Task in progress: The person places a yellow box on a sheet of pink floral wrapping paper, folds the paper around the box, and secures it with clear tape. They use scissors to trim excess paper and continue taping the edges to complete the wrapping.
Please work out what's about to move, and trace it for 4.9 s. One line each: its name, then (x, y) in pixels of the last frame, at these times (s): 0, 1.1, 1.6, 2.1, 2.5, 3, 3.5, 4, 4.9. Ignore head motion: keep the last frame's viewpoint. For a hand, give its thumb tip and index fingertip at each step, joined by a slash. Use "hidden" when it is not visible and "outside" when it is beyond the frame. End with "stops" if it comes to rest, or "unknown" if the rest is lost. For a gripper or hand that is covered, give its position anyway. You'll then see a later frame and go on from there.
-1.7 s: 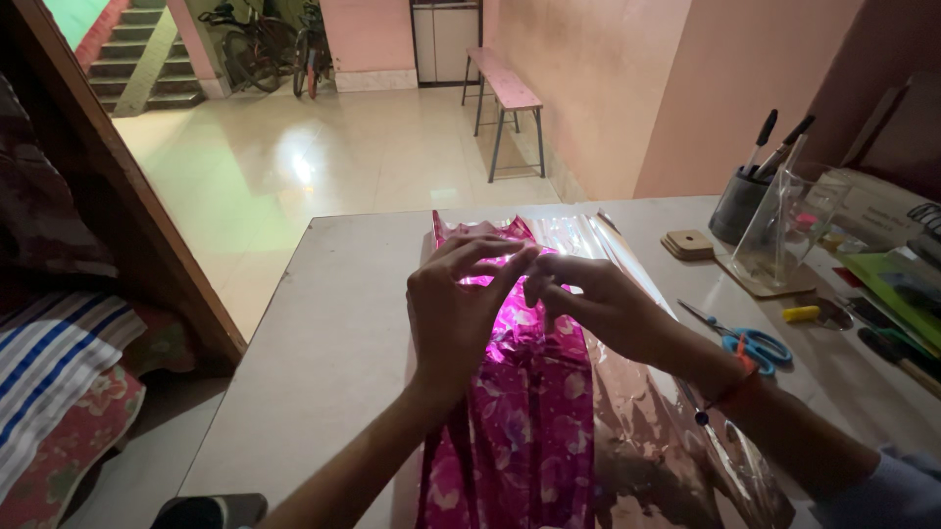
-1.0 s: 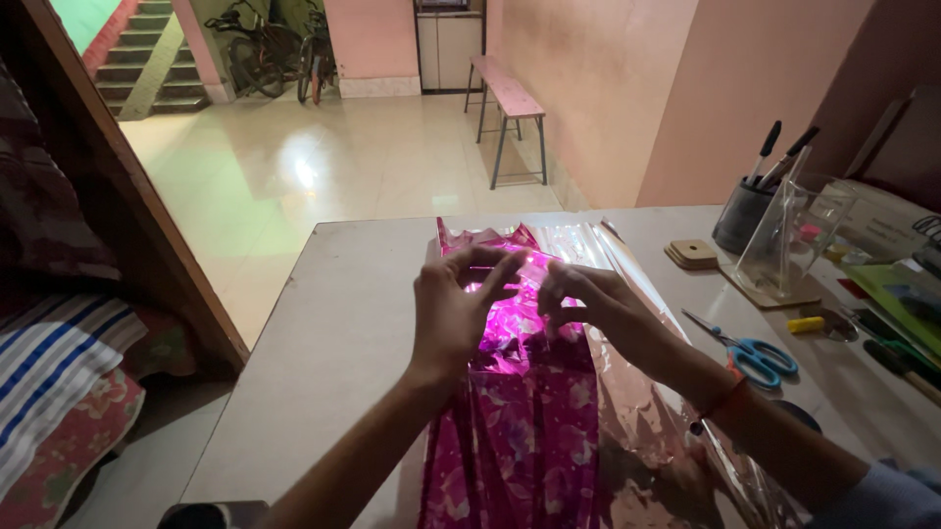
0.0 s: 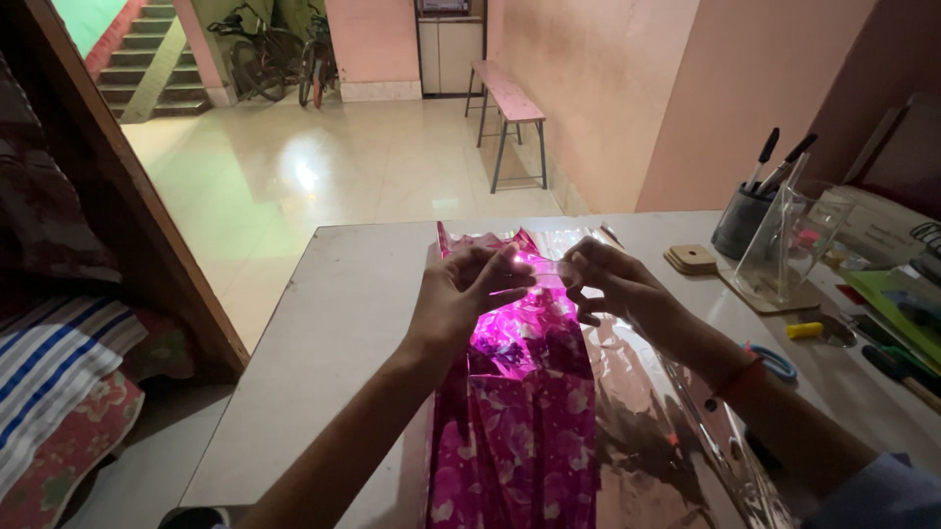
clear tape roll: (569, 273) (587, 284) (589, 285) (558, 283) (561, 285) (568, 290) (561, 287) (530, 287) (560, 281)
blue-handled scissors: (765, 360) (765, 360) (765, 360) (765, 360) (765, 360) (770, 351) (744, 328) (644, 262) (640, 252)
left hand: (506, 253)/(517, 260) (514, 257)/(526, 265) (516, 251)/(533, 258) (497, 249)/(521, 262) (504, 254)/(524, 264) (514, 255)/(533, 271) (501, 254)/(526, 266) (480, 241)/(494, 253) (478, 235)/(511, 254)
right hand: (580, 258)/(562, 279) (591, 251)/(571, 276) (604, 252)/(571, 266) (599, 264)/(587, 265) (716, 331)/(720, 324) (734, 357)/(733, 330) (724, 349)/(730, 323) (623, 290)/(597, 270) (587, 286)/(596, 250)

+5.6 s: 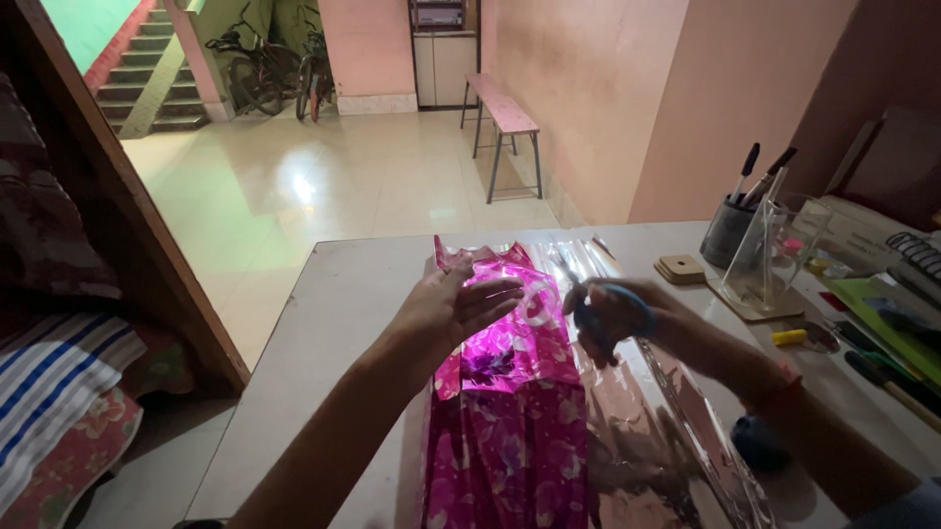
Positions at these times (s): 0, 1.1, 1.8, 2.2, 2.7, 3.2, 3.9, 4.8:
blue-handled scissors: (594, 298) (551, 326) (551, 324) (551, 324) (547, 326) (547, 328) (591, 281) (643, 339)
left hand: (465, 255)/(495, 261) (470, 275)/(483, 274) (471, 277)/(483, 277) (472, 279)/(482, 280) (474, 278)/(484, 275) stops
right hand: (606, 294)/(573, 316) (554, 318)/(536, 355) (557, 315)/(541, 351) (556, 319)/(543, 351) (553, 322)/(527, 342) (552, 330)/(525, 340) (582, 295)/(569, 292) (624, 298)/(611, 279)

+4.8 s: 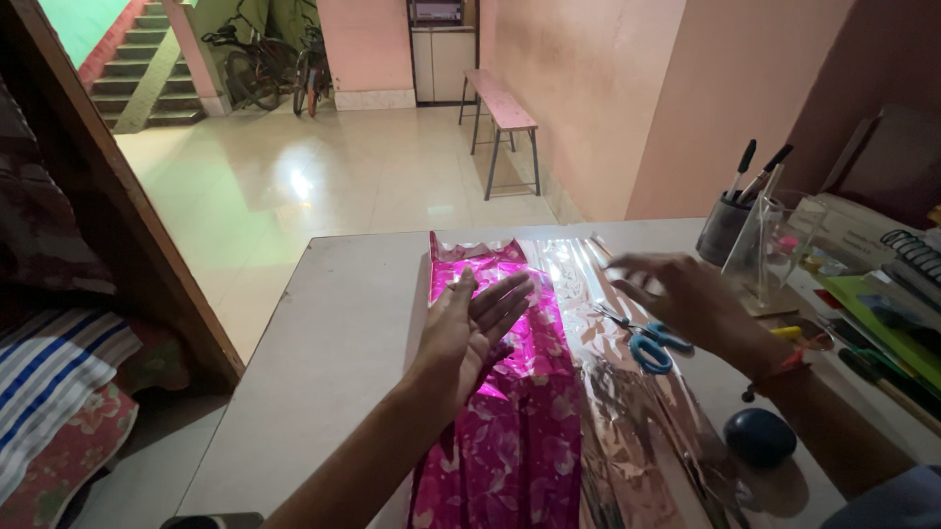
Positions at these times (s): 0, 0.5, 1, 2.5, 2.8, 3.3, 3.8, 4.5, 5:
clear tape roll: (540, 288) (539, 288) (543, 293) (420, 289) (369, 311) (339, 371) (345, 372) (314, 353) (305, 327)
piece of clear tape: (481, 278) (480, 277) (479, 256) (363, 205) (314, 245) (289, 310) (290, 322) (307, 314) (289, 302)
left hand: (465, 272)/(484, 270) (468, 274)/(481, 272) (475, 263)/(494, 268) (357, 203)/(362, 224) (308, 241)/(323, 258) (287, 312)/(301, 318) (283, 319)/(302, 327) (298, 314)/(315, 318) (280, 306)/(299, 311)
right hand: (621, 294)/(608, 275) (551, 307)/(533, 258) (555, 292)/(542, 261) (420, 259)/(413, 251) (380, 272)/(366, 274) (328, 343)/(319, 344) (328, 363)/(332, 363) (329, 319)/(332, 319) (333, 292)/(338, 294)

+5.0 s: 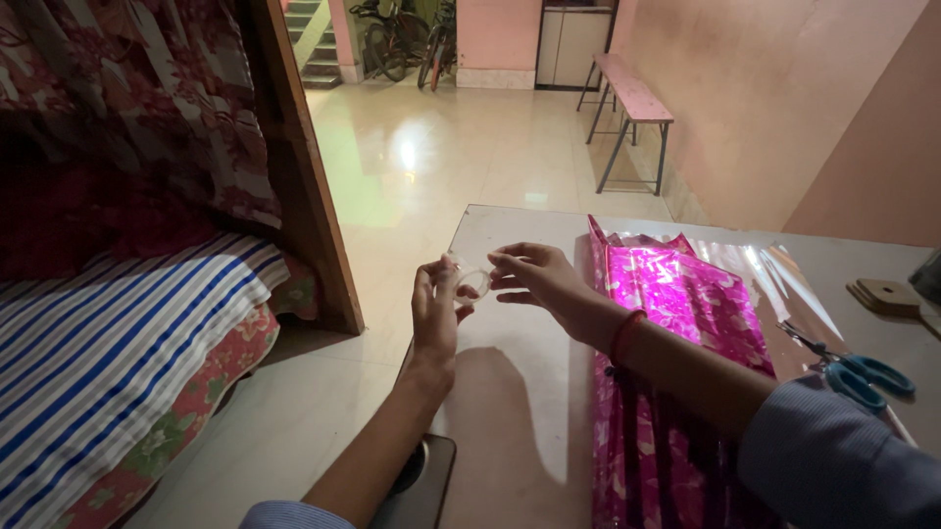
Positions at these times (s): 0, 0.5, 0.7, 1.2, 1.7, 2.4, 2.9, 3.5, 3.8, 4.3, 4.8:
clear tape roll: (470, 285) (475, 280) (475, 282) (481, 290) (478, 294) (477, 303) (498, 316) (513, 318) (522, 319) stops
piece of clear tape: (450, 259) (457, 256) (457, 257) (466, 263) (461, 264) (456, 264) (458, 265) (559, 235) (669, 239) (726, 249) (713, 249)
left hand: (444, 261)/(455, 269) (461, 260)/(463, 263) (462, 260)/(464, 264) (470, 264)/(473, 270) (458, 265)/(463, 267) (450, 263)/(462, 269) (461, 265)/(466, 272) (558, 234)/(575, 254) (669, 240)/(687, 263) (720, 252)/(733, 270) (692, 254)/(698, 278)
right hand: (495, 256)/(492, 259) (513, 243)/(498, 255) (509, 236)/(492, 272) (494, 268)/(491, 272) (502, 269)/(498, 278) (487, 303)/(480, 286) (507, 337)/(505, 320) (631, 267)/(621, 234) (724, 272)/(721, 232) (747, 275)/(749, 243) (737, 270)/(746, 238)

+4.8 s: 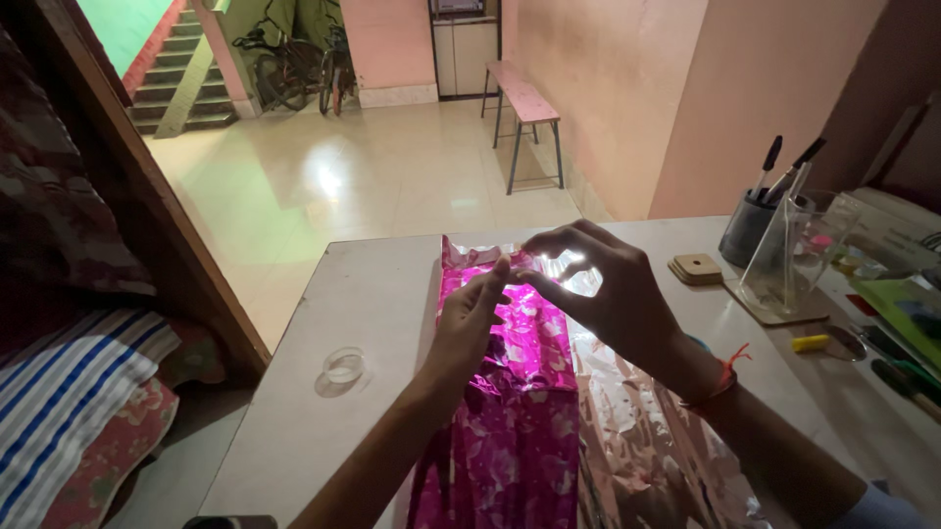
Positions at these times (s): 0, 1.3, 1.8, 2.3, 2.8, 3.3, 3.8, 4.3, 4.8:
pink floral wrapping paper: (557, 392) (557, 392) (557, 392) (559, 393) (561, 395) (553, 390) (545, 391) (541, 383) (529, 380)
piece of clear tape: (513, 260) (520, 262) (566, 245) (555, 260) (560, 263) (575, 269) (571, 267) (593, 247) (648, 217)
left hand: (496, 268)/(523, 285) (484, 258)/(517, 264) (543, 372)/(545, 320) (544, 352)/(535, 315) (505, 306)/(493, 261) (483, 320)/(444, 283) (472, 309)/(460, 279) (513, 309)/(487, 260) (519, 348)/(513, 284)
right hand: (526, 280)/(529, 248) (539, 272)/(536, 255) (564, 273)/(567, 242) (559, 303)/(553, 262) (545, 315)/(548, 274) (534, 322)/(573, 260) (540, 319)/(579, 270) (568, 289)/(593, 243) (609, 297)/(655, 213)

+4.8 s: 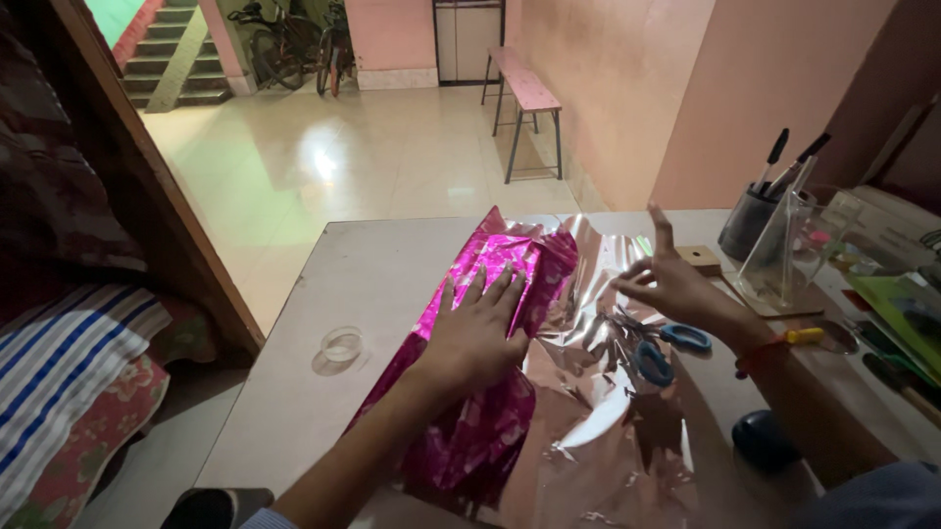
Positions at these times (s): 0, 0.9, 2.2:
left hand: (522, 334)/(517, 271) (513, 332)/(511, 268) (493, 324)/(497, 275)
right hand: (611, 286)/(660, 204) (636, 298)/(646, 213) (597, 330)/(610, 228)

